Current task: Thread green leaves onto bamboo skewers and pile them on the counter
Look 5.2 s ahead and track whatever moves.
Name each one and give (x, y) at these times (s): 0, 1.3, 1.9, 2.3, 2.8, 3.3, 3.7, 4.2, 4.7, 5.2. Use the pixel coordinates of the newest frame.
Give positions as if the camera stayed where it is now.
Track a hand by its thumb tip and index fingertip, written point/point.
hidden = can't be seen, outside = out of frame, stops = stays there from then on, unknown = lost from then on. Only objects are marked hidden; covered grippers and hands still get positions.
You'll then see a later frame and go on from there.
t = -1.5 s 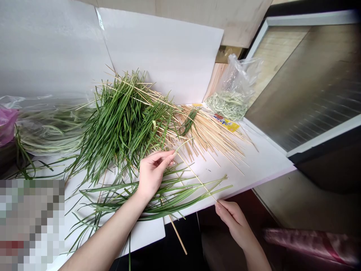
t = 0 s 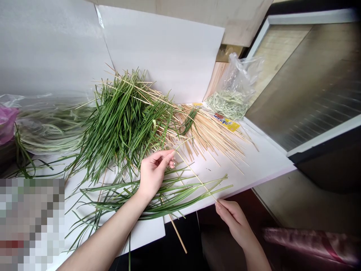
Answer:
long green leaf: (151, 175) (157, 186) hidden hidden hidden hidden hidden hidden hidden hidden
long green leaf: hidden hidden (158, 188) (156, 184) (160, 181) (160, 182) (160, 183) (161, 183) (160, 183) (163, 196)
left hand: (176, 154)/(176, 153) (190, 172)/(193, 175) (187, 180)/(188, 181) (180, 160)/(181, 156) (176, 154)/(177, 154) (177, 155)/(178, 155) (177, 155)/(178, 155) (177, 155)/(178, 155) (178, 156)/(178, 157) (196, 179)/(194, 182)

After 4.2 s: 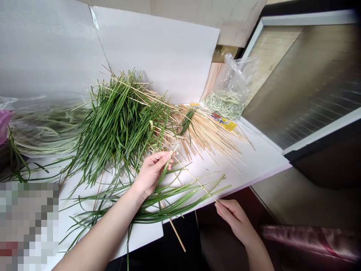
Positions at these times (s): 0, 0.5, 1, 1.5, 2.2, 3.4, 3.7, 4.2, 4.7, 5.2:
bamboo skewer: (196, 179) (196, 179) (193, 179) (196, 179) (124, 85) (124, 85) (124, 85) (124, 85) (124, 85) hidden
bamboo skewer: hidden hidden hidden hidden hidden (207, 147) (233, 171) (190, 176) (185, 187) (185, 188)
long green leaf: (158, 184) (158, 184) (161, 197) (157, 195) hidden hidden hidden hidden hidden hidden
long green leaf: hidden hidden hidden hidden hidden (142, 197) (137, 195) (131, 199) (131, 205) (131, 207)
left hand: (174, 155)/(175, 155) (174, 157)/(176, 158) (193, 179)/(191, 182) (190, 165)/(186, 173) (95, 47)/(90, 56) (168, 191)/(171, 192) (165, 172)/(166, 169) (148, 156)/(151, 154) (159, 162)/(161, 164) (161, 165)/(163, 168)
right hand: (216, 202)/(229, 215) (215, 201)/(229, 215) (214, 201)/(227, 215) (216, 202)/(211, 212) (216, 199)/(207, 203) (209, 151)/(213, 151) (231, 170)/(237, 180) (210, 194)/(214, 208) (207, 206)/(204, 214) (206, 204)/(203, 213)

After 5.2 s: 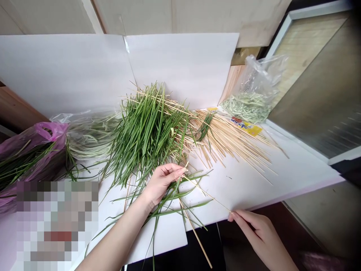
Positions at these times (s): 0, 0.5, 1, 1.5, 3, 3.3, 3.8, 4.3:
long green leaf: (159, 209) (159, 209) (158, 210) (159, 208) (181, 210) stops
right hand: (233, 214)/(229, 224) (234, 214)/(232, 226) (233, 212)/(231, 225) (231, 212)/(229, 225) (235, 211)/(237, 227) stops

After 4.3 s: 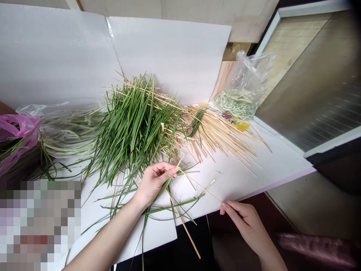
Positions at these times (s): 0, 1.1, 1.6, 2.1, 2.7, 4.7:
bamboo skewer: (201, 186) (192, 191) (207, 182) (207, 180) (201, 186) (204, 189)
long green leaf: (172, 207) (165, 215) hidden hidden hidden hidden
long green leaf: (150, 206) (156, 211) hidden hidden hidden hidden
long green leaf: hidden hidden (152, 199) (151, 202) (149, 205) (161, 213)
left hand: (179, 170)/(179, 173) (201, 198)/(197, 203) (185, 181)/(189, 176) (174, 173)/(175, 173) (171, 162)/(178, 168) (181, 199)/(197, 186)
right hand: (223, 203)/(226, 219) (216, 207)/(218, 223) (227, 200)/(226, 214) (227, 200)/(226, 214) (223, 204)/(223, 218) (224, 210)/(226, 218)

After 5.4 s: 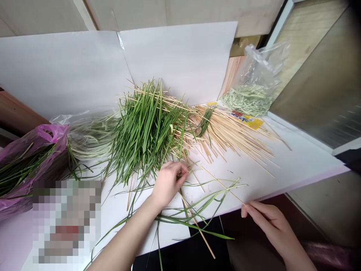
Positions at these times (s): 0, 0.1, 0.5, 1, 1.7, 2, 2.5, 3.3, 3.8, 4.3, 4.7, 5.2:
bamboo skewer: (222, 185) (217, 183) (215, 187) stops
left hand: (188, 173)/(188, 173) (186, 167)/(186, 164) (190, 170)/(189, 169) (191, 171)/(191, 169) (191, 173)/(190, 170) (188, 170)/(186, 167) (188, 171)/(187, 168) (189, 171)/(187, 169) (189, 173)/(187, 170) (187, 170)/(184, 167) stops
right hand: (246, 205)/(247, 221) (243, 204)/(244, 220) (240, 204)/(241, 219) stops

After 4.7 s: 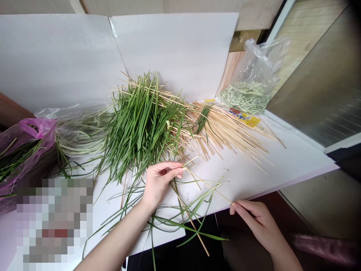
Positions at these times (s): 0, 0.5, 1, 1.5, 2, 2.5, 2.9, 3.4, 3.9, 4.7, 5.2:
bamboo skewer: (209, 186) (209, 186) (209, 186) (209, 188) (204, 189) (214, 185) (276, 165) (248, 172) (210, 179) stops
long green leaf: (155, 203) (155, 204) (155, 204) (156, 204) (161, 209) (184, 202) (232, 171) (217, 171) hidden hidden hidden
left hand: (184, 171)/(182, 165) (184, 170)/(182, 165) (186, 172)/(185, 168) (186, 170)/(185, 171) (202, 189)/(198, 188) (173, 158)/(178, 162) (179, 164)/(184, 159) (184, 168)/(186, 164) (180, 159)/(184, 159) (187, 165)/(188, 159) (187, 167)/(186, 160)
right hand: (233, 203)/(235, 219) (233, 203)/(235, 218) (233, 203)/(236, 219) (233, 203)/(235, 218) (230, 204)/(233, 220) (237, 204)/(239, 221) (268, 198)/(258, 208) (255, 199)/(247, 208) (236, 200)/(237, 215) stops

